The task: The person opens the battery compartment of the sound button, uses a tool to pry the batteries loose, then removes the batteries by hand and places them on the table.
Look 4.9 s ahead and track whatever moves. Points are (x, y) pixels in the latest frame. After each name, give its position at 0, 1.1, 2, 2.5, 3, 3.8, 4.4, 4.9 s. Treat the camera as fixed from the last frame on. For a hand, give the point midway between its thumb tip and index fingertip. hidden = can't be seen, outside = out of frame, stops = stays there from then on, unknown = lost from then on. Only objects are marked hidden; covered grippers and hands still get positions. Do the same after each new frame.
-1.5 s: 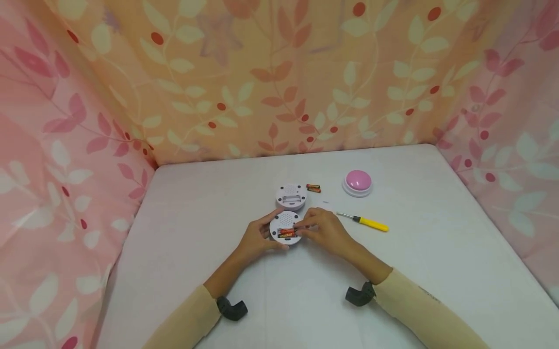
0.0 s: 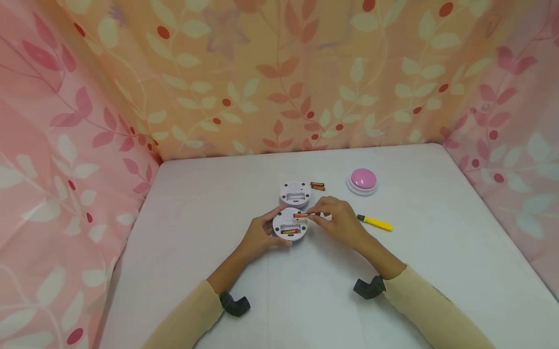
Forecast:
orange and black battery: (301, 215) (320, 181) (321, 187) stops
right hand: (307, 217) (324, 182) (323, 190) (325, 187) (325, 191) (308, 220) (295, 233) (295, 234)

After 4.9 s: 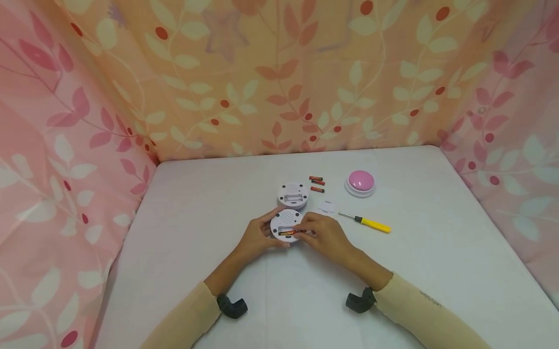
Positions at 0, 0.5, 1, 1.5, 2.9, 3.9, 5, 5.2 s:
orange and black battery: (287, 233) (287, 233) (288, 232) (293, 226) (319, 198) (320, 190) stops
right hand: (292, 235) (292, 236) (294, 234) (298, 226) (324, 198) (324, 190) (297, 227) (295, 229)

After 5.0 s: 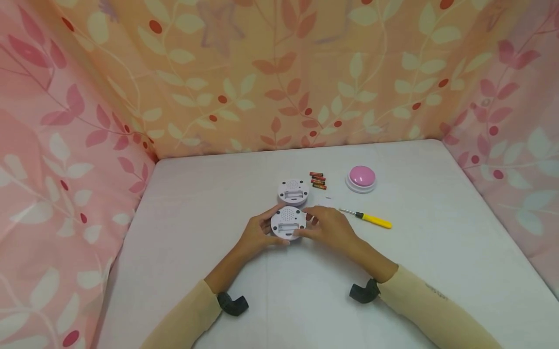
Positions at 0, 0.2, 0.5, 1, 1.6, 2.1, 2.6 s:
white round sound button: (287, 223) (288, 223) (283, 223) (259, 209) (240, 196) (235, 192) (235, 191)
left hand: (286, 224) (286, 224) (281, 223) (256, 210) (234, 198) (228, 193) (228, 192)
right hand: (297, 224) (295, 227) (289, 225) (268, 220) (250, 203) (244, 200) (247, 198)

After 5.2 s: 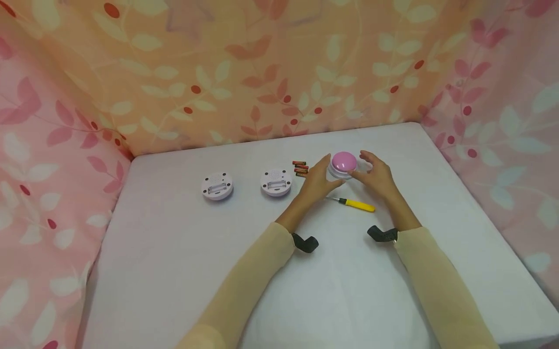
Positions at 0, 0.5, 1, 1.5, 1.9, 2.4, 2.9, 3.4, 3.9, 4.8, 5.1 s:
pink-topped sound button: (343, 165) (344, 165) (345, 165) (347, 164) (344, 161) (341, 162) (331, 168) (320, 173) (309, 180) (297, 200) (292, 212)
white plastic battery cover: hidden hidden hidden hidden hidden hidden hidden hidden hidden (300, 210) (295, 220)
left hand: (337, 167) (336, 166) (338, 168) (340, 167) (338, 163) (331, 160) (320, 167) (307, 173) (296, 181) (285, 190) (284, 198)
right hand: (356, 161) (353, 165) (352, 168) (352, 168) (349, 165) (347, 166) (339, 172) (330, 173) (320, 180) (308, 208) (305, 223)

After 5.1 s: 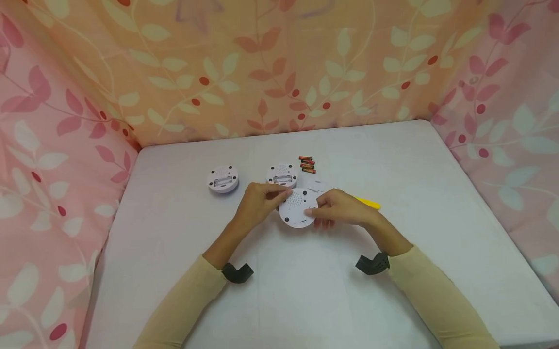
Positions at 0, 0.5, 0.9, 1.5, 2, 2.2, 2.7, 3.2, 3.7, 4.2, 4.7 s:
pink-topped sound button: (298, 207) (295, 213) (294, 212) (292, 210) (289, 212) (288, 213) stops
white plastic battery cover: (300, 216) (298, 222) (296, 220) (293, 217) (289, 219) (288, 221) (287, 221) stops
left hand: (290, 194) (290, 213) stops
right hand: (310, 219) (306, 225) (305, 224) (300, 223) (296, 225) (296, 228) (302, 224) (298, 216) (290, 225) stops

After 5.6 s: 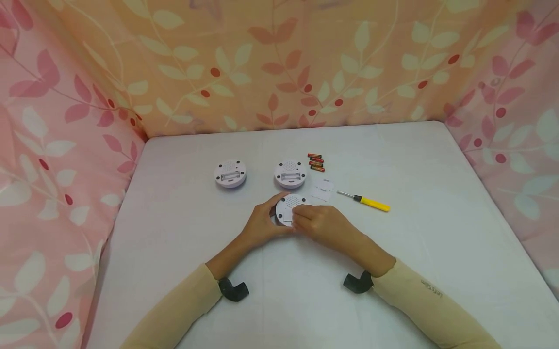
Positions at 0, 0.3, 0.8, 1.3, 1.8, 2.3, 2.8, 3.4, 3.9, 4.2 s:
white plastic battery cover: (290, 217) (290, 215) (290, 216) (291, 214) (308, 194) (324, 200) (321, 203) stops
right hand: (293, 224) (291, 224) (290, 226) (292, 223) (312, 196) (329, 201) (325, 204) (348, 188) (368, 205) (369, 205)

